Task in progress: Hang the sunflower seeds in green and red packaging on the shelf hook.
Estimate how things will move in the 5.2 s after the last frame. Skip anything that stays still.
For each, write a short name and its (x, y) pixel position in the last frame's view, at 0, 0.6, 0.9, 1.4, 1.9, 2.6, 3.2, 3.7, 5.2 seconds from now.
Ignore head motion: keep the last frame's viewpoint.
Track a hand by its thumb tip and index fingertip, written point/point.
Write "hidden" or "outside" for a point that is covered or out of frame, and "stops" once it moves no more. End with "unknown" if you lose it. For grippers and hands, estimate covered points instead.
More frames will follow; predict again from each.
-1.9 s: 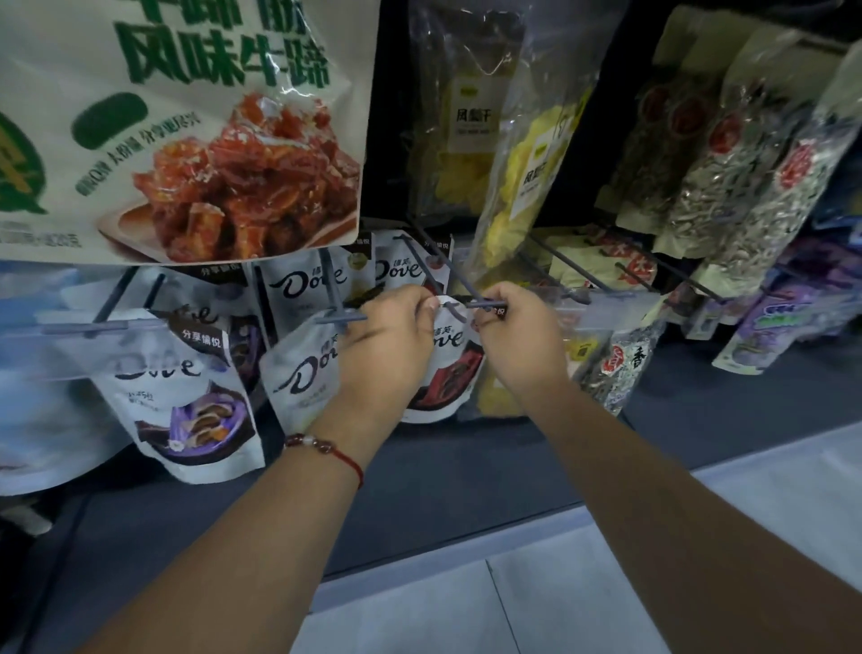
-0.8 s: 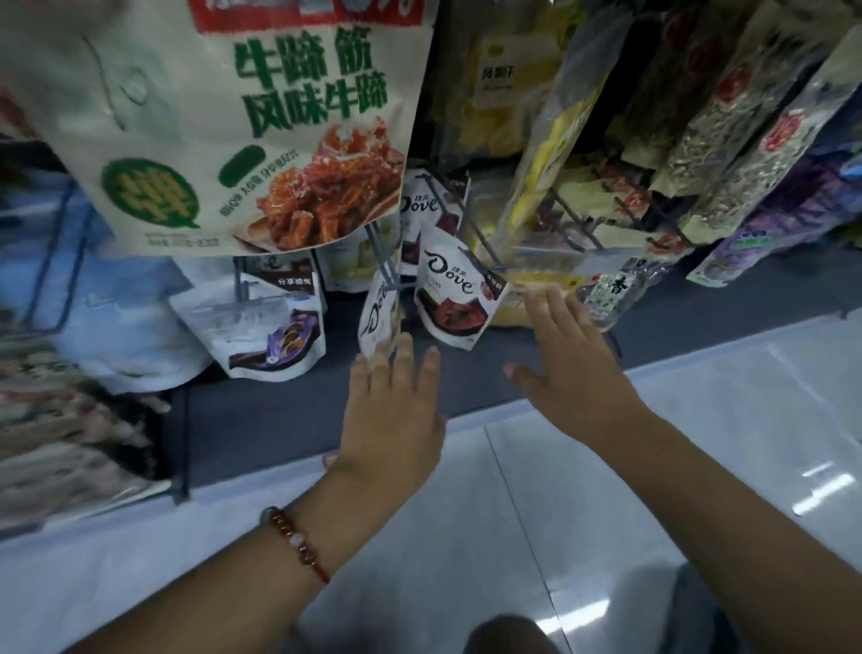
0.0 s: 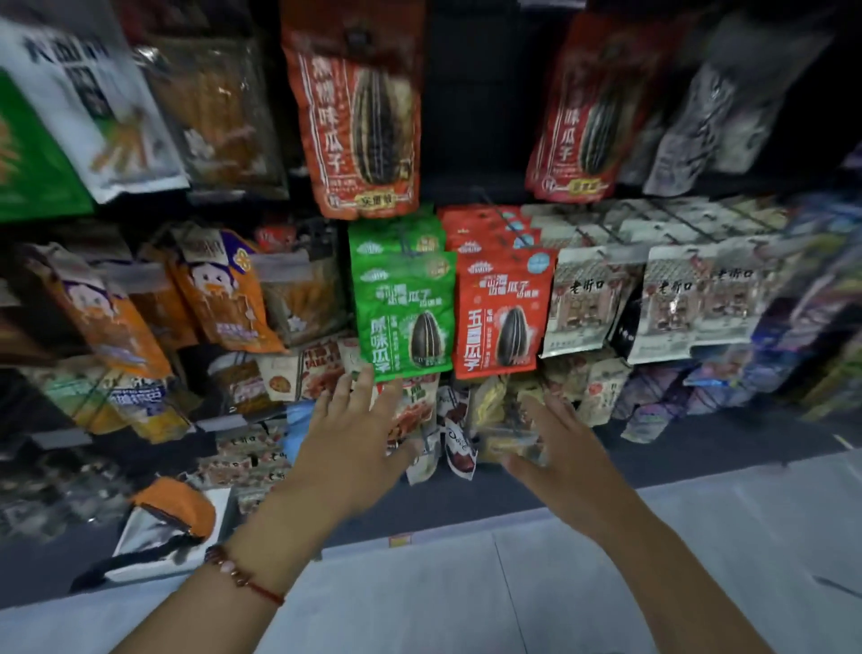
left hand: (419, 431)/(399, 366) (334, 401)/(321, 322) (357, 369)/(348, 298) (452, 328)/(433, 281) (400, 324)/(389, 280) (395, 330)/(384, 289) (396, 297)/(372, 256) (387, 303)/(360, 296) (495, 320)/(483, 287)
right hand: (499, 448)/(515, 390) (386, 419)/(413, 340) (417, 379)/(430, 303) (488, 335)/(487, 284) (417, 316)/(423, 270) (422, 317)/(426, 272) (407, 297)/(429, 266) (415, 287)/(427, 300) (527, 318)/(526, 282)

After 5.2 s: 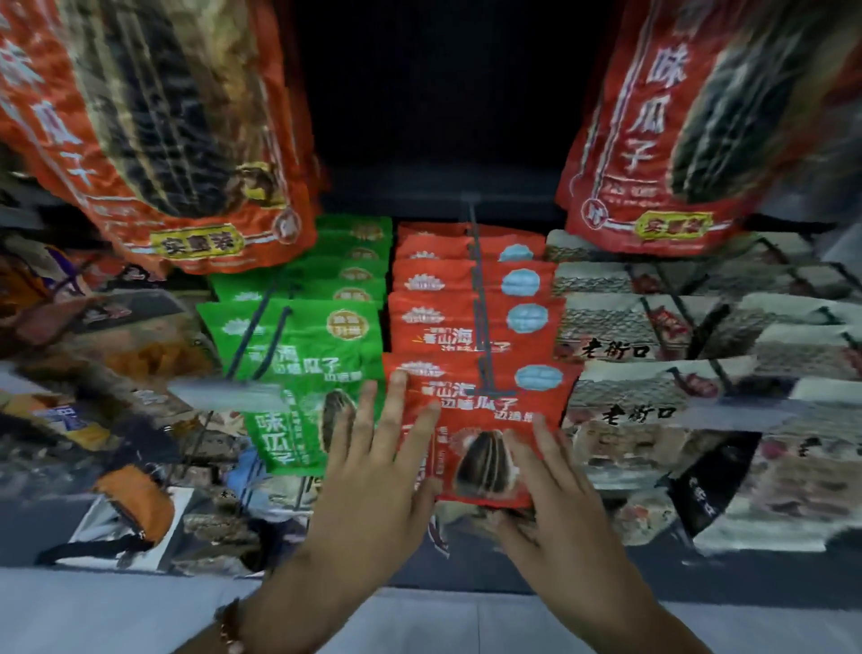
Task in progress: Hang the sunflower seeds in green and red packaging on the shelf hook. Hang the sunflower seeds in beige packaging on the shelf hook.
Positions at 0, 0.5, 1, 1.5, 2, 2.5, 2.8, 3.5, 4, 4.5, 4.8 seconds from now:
red sunflower seed bag: (474, 429) (465, 414) stops
beige sunflower seed bag: (640, 425) (640, 425) (640, 425) (640, 425) (640, 425) (640, 425) (640, 425) (640, 425) (637, 393) (603, 397) (613, 396)
left hand: (430, 477)/(425, 403) (444, 436)/(442, 360) (439, 473)/(397, 391) (440, 422)/(421, 403) (426, 457)/(418, 422) (397, 500)/(386, 424) (414, 502)/(416, 431) (595, 515)/(598, 431) (639, 421)/(621, 350) (566, 523)/(587, 442) (597, 506)/(602, 451)
right hand: (485, 499)/(503, 417) (467, 444)/(504, 357) (478, 448)/(514, 403) (498, 373)/(479, 417) (487, 418)/(479, 436) (442, 515)/(466, 429) (451, 510)/(473, 426) (651, 506)/(684, 425) (653, 415)/(690, 339) (656, 419)/(626, 440) (642, 429)/(626, 437)

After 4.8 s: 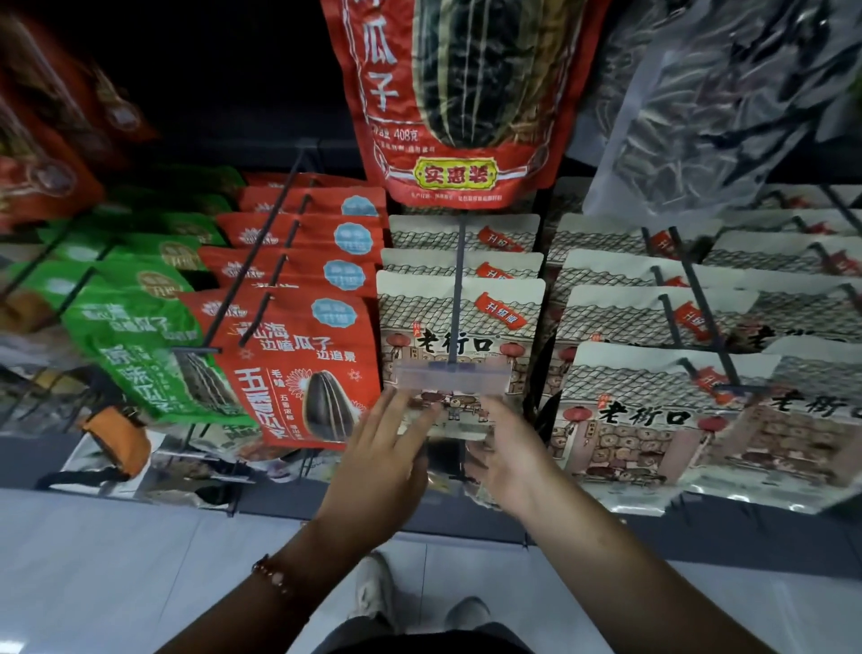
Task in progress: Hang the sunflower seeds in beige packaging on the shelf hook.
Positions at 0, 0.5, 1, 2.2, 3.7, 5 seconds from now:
beige sunflower seed bag: (795, 425) (795, 425) (795, 425) (795, 425) (795, 425) (800, 408)
left hand: (419, 462)/(434, 410) (377, 464)/(372, 389) (434, 514)/(446, 429) (625, 438)/(570, 369) (687, 565)/(693, 468) (761, 524)/(770, 414)
right hand: (470, 390)/(466, 397) (420, 470)/(444, 384) (506, 530)/(556, 448) (676, 430)/(691, 420) (760, 570)/(797, 487) (822, 494)/outside

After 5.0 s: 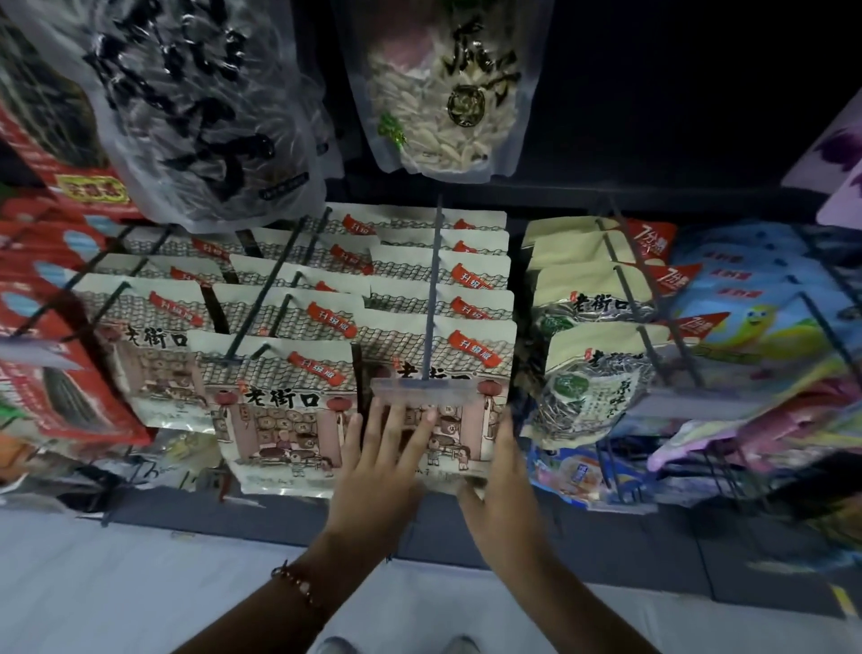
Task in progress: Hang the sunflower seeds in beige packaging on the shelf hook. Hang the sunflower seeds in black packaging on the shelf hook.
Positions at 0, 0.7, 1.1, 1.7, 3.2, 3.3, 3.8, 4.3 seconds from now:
black sunflower seed bag with cream top: (597, 384) (597, 384) (597, 384) (597, 384) (599, 356) (595, 349) (590, 356) (590, 356)
left hand: (424, 507)/(420, 404) (409, 521)/(410, 449) (468, 544)/(478, 467) (611, 523)/(602, 445) (573, 406)/(585, 330) (577, 417)/(583, 342) (581, 486)/(592, 411) (725, 532)/(741, 453)
right hand: (460, 477)/(502, 404) (474, 490)/(497, 432) (507, 538)/(534, 463) (662, 526)/(670, 445) (619, 380)/(625, 365) (610, 399)/(601, 398) (625, 482)/(642, 419) (798, 490)/(805, 421)

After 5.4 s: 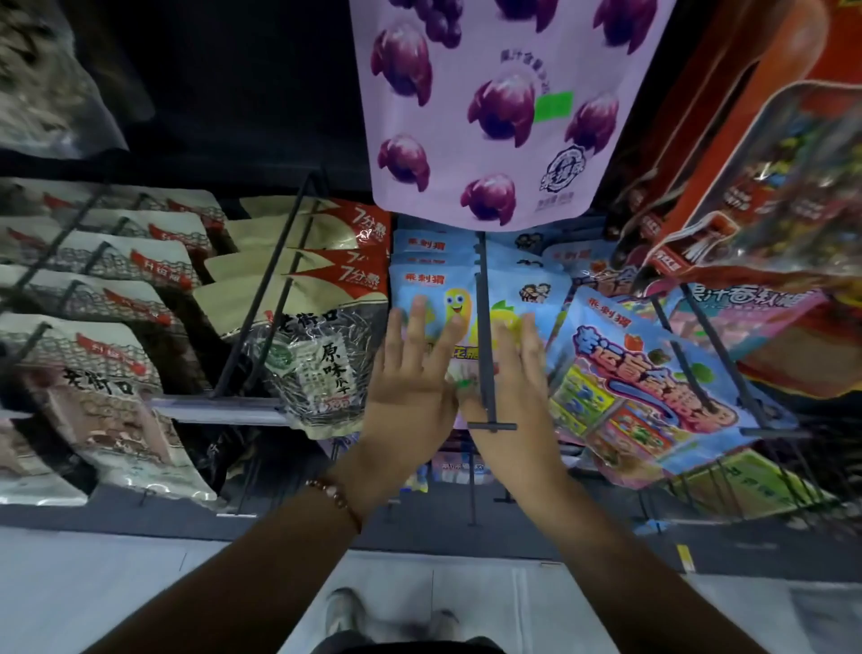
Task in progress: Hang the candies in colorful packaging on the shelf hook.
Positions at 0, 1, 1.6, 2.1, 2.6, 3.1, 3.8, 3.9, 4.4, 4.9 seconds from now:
light blue and pink marshmallow bag: (471, 344) (464, 351) (460, 352) stops
colorful lucky-box candy bag: (646, 398) (646, 398) (646, 398) (646, 398) (646, 398) (630, 377) (602, 333) (606, 334) (600, 335) (599, 339)
left hand: (440, 364)/(452, 317) (446, 437)/(433, 367) (410, 507)/(410, 419) (477, 537)/(480, 446) (615, 502)/(608, 418) (616, 434)/(615, 357) (576, 404)/(578, 336) (575, 411)/(575, 340) (565, 420)/(576, 354) (470, 433)/(468, 365)
right hand: (465, 386)/(494, 317) (486, 386)/(482, 392) (435, 517)/(451, 435) (528, 564)/(556, 474) (685, 515)/(712, 441) (670, 461)/(704, 379) (642, 362)/(692, 329) (641, 345)/(696, 322) (661, 361)/(646, 370) (585, 424)/(614, 393)

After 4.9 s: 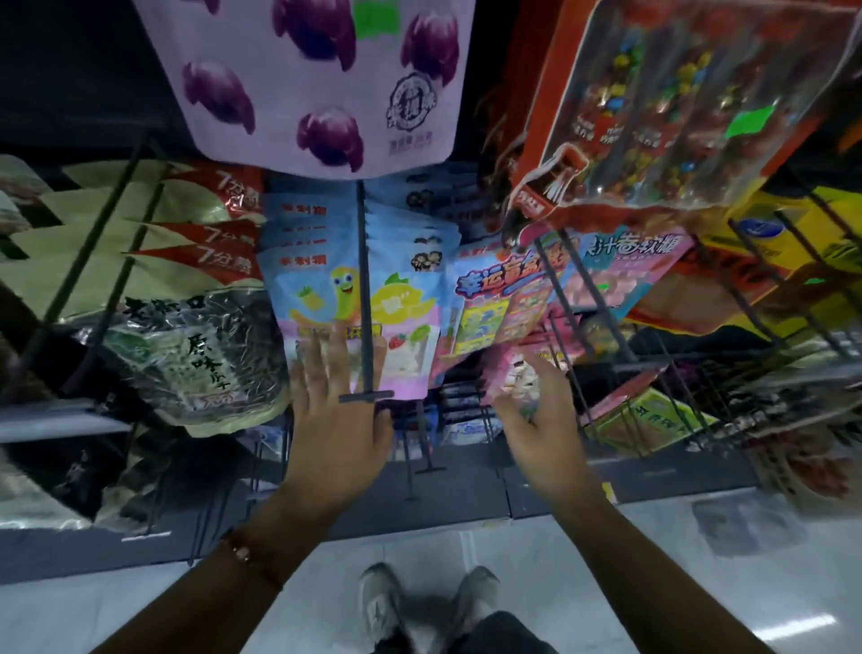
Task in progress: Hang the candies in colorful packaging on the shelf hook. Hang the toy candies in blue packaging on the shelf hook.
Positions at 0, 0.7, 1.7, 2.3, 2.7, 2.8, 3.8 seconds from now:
dark blue toy candy bag: hidden hidden (301, 450) (301, 450) (301, 450) (301, 450) (307, 398)
left hand: (380, 408)/(371, 337) (394, 475)/(391, 403) outside/(222, 569) (238, 548)/(246, 497) (277, 497)/(281, 458) (282, 492)/(285, 455) (285, 423)/(263, 389)
right hand: (491, 383)/(518, 350) (501, 519)/(514, 433) (276, 642)/(293, 550) (276, 555)/(297, 499) (306, 507)/(319, 476) (304, 501)/(317, 474) (320, 419)/(351, 400)

